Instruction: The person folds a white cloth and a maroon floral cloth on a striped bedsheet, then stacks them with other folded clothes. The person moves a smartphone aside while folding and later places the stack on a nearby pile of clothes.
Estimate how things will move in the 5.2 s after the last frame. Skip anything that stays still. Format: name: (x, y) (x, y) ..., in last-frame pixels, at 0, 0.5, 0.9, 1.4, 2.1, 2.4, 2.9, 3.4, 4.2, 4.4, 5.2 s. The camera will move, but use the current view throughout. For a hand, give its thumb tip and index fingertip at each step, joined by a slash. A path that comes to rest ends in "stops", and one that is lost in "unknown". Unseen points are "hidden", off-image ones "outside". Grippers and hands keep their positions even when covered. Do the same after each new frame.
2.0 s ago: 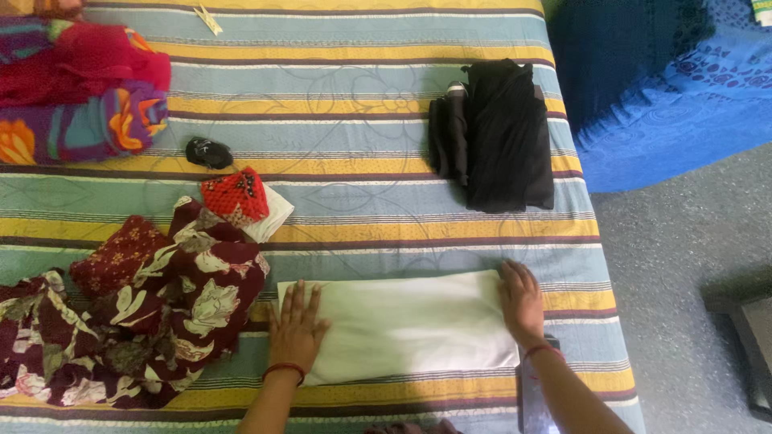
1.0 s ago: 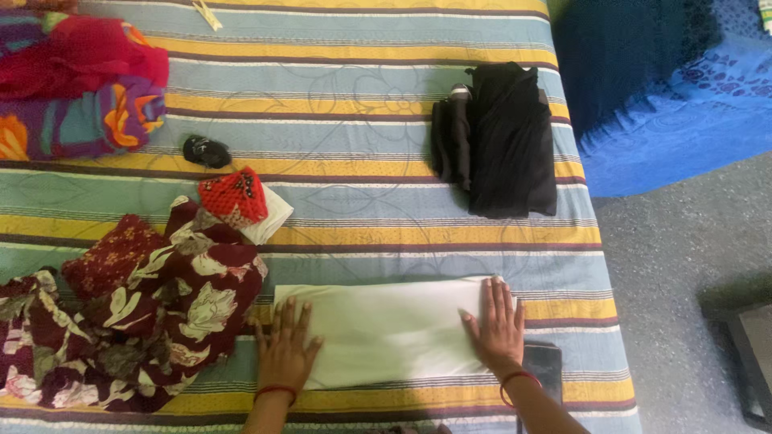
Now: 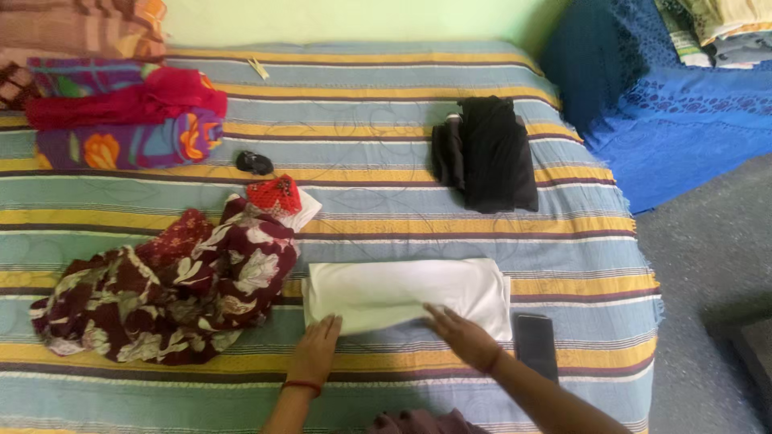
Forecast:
white cloth: (408, 297) (420, 294) (421, 286) (390, 312) (392, 336) (417, 329) (432, 353) (514, 132) (499, 147) stops
maroon garment with large white flowers: (175, 293) (175, 293) (175, 293) (175, 293) (175, 293) (175, 293) (175, 293) (175, 293) (175, 293) (176, 289) (200, 292)
left hand: (330, 336)/(336, 315) (375, 307)/(391, 291) (437, 353)/(393, 305) (351, 303)/(360, 293) (328, 331)/(344, 319) (401, 360)/(393, 268) (411, 336)/(407, 315) (474, 152)/(478, 130) (329, 264)/(321, 241) (278, 284)/(267, 275) (340, 319)/(341, 298)
right hand: (454, 322)/(421, 319) (453, 305)/(454, 229) (416, 291)/(458, 229) (437, 300)/(449, 256) (438, 323)/(432, 289) (428, 345)/(419, 313) (472, 353)/(468, 337) (549, 153)/(547, 140) (424, 290)/(413, 279) (424, 296)/(413, 285) (409, 303)/(401, 289)

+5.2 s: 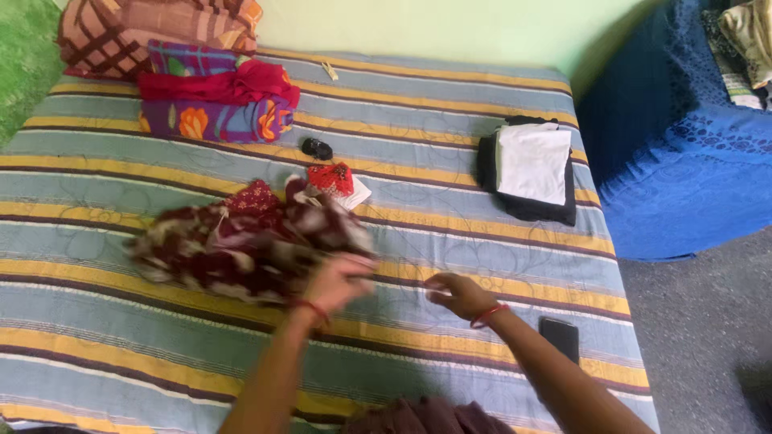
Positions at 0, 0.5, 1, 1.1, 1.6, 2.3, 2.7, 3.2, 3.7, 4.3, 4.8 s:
maroon garment with large white flowers: (253, 250) (415, 330) (426, 311) (429, 311) (430, 303) (434, 308) (437, 307) (435, 333) (425, 330) (442, 333) (430, 361)
left hand: (369, 289)/(373, 272) (368, 299)/(364, 284) (357, 315)/(333, 280) (380, 318)/(367, 276) (415, 380)/(414, 370) (351, 359)/(347, 339) (368, 277)/(350, 268) (399, 327)/(393, 320) (336, 301)/(349, 301) (455, 348)/(442, 356) (374, 389)/(350, 357)
right hand: (431, 293)/(426, 281) (485, 270)/(473, 272) (501, 285)/(517, 262) (493, 308)/(513, 283) (505, 325)/(519, 289) (500, 290)/(498, 283) (427, 389)/(407, 379) (480, 311)/(476, 301) (460, 348)/(456, 352) (444, 326)/(466, 290) (461, 355)/(471, 350)

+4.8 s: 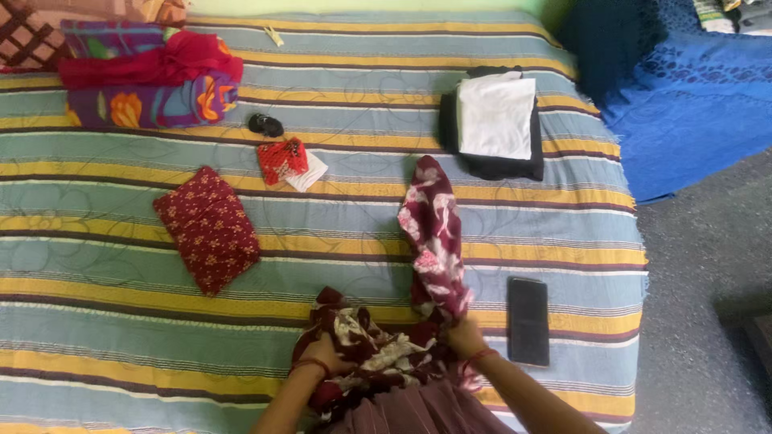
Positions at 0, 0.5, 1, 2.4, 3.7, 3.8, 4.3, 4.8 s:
maroon garment with large white flowers: (410, 332) (446, 235) (424, 249) (421, 257) (416, 254) (413, 252) (420, 254) (420, 252)
black smartphone: (527, 321) (527, 321) (527, 321) (543, 318) (553, 321) (550, 320) (560, 335) (560, 335)
left hand: (355, 367)/(329, 338) (417, 264)/(419, 240) (392, 286)/(375, 260) (387, 312)/(381, 299) (385, 314)/(381, 300) (386, 314)/(382, 301) (388, 313)/(381, 299) (385, 306)/(375, 288)
right hand: (440, 322)/(451, 315) (468, 228)/(464, 224) (487, 279)/(516, 258) (518, 322)/(580, 311) (526, 323)/(577, 327) (524, 321)/(575, 328) (506, 311)/(562, 293) (457, 286)/(451, 271)

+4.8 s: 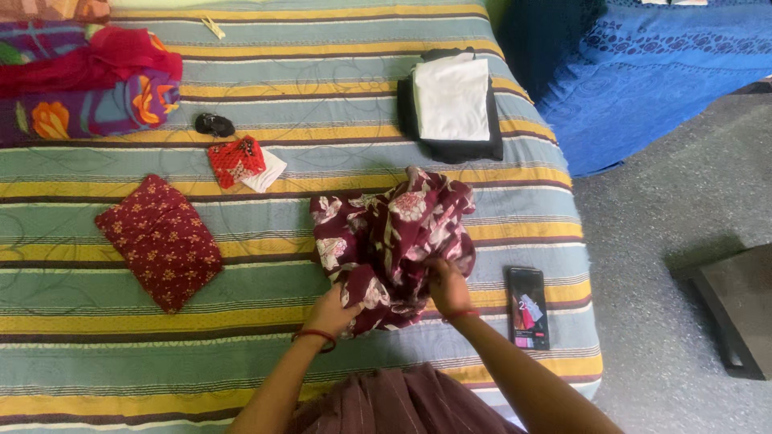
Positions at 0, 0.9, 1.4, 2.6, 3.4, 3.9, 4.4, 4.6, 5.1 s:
maroon garment with large white flowers: (392, 247) (396, 262) (436, 230) (381, 267) (518, 248) (400, 264) (454, 283) (422, 281) (91, 281)
left hand: (362, 305)/(350, 288) (361, 361)/(346, 353) (275, 259)/(270, 269) (324, 279)/(316, 269) (496, 313)/(516, 303) (270, 289)/(274, 303) (413, 410)/(409, 397) (325, 374)/(331, 343) outside
right hand: (432, 278)/(424, 263) (431, 239)/(456, 207) (605, 147)/(596, 143) (427, 266)/(430, 272) (543, 198)/(535, 188) (537, 160)/(534, 166) (511, 211)/(529, 220) (465, 148)/(484, 139) (171, 178)/(140, 134)

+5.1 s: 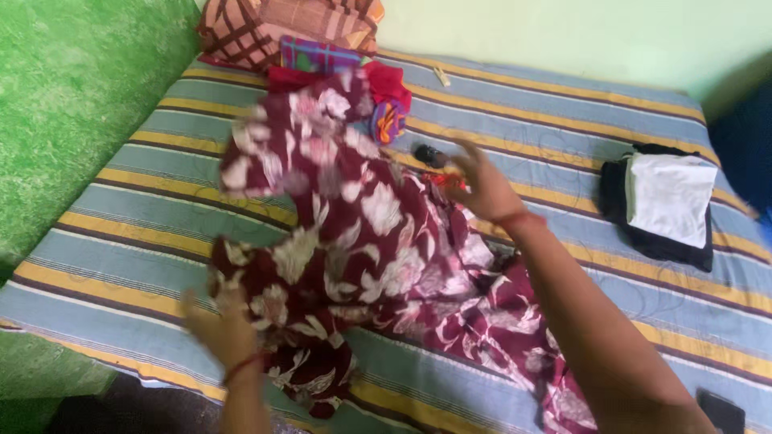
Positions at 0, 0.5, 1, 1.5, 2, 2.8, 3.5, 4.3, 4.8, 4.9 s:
maroon garment with large white flowers: (368, 253) (381, 263) (383, 264) (393, 259) (410, 263) (445, 249) (426, 247) stops
left hand: (239, 282)/(195, 290) (437, 350)/(427, 325) (468, 337)/(453, 330) (565, 324)/(561, 320) (449, 250)/(436, 245) (472, 194)/(465, 182) (458, 324)/(458, 285) (438, 307)/(438, 299) stops
right hand: (448, 194)/(445, 156) (557, 378)/(594, 335) (555, 412)/(560, 390) (544, 346)/(551, 320) (698, 313)/(727, 301) (645, 230)/(647, 223) (593, 400)/(601, 377) (574, 403)/(584, 382) (560, 428)/(579, 395) (553, 424)/(576, 395)

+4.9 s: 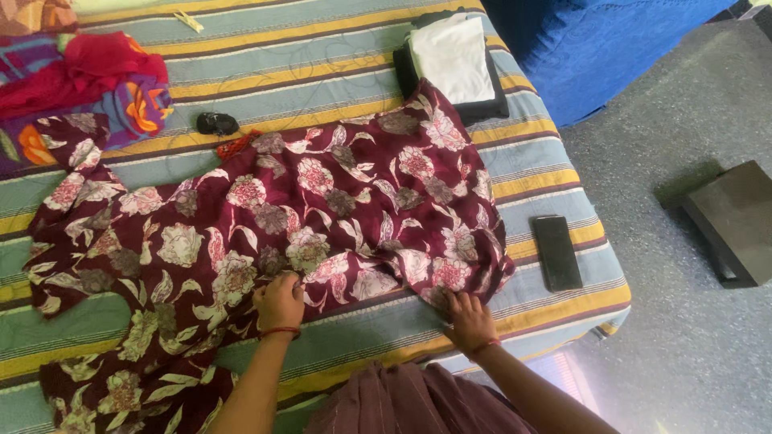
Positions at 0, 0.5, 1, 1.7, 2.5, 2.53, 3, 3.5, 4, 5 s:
maroon garment with large white flowers: (263, 231) (267, 232) (273, 195) (287, 250) (264, 231) (265, 230) (275, 236) (279, 240) stops
left hand: (299, 286)/(296, 279) (323, 287)/(316, 283) (233, 221)/(231, 214) (330, 377)/(338, 373) (293, 267)/(288, 269) (292, 265)/(287, 268) (296, 258)/(284, 249) (374, 306)/(362, 261) (367, 320)/(359, 257) (367, 322)/(359, 255)
right hand: (442, 324)/(450, 290) (561, 227)/(558, 219) (598, 117)/(587, 101) (551, 318)/(547, 310) (524, 217)/(521, 211) (523, 216)/(520, 211) (532, 212)/(530, 202) (520, 260)/(525, 260) (453, 278)/(451, 254) (462, 230)/(470, 202)

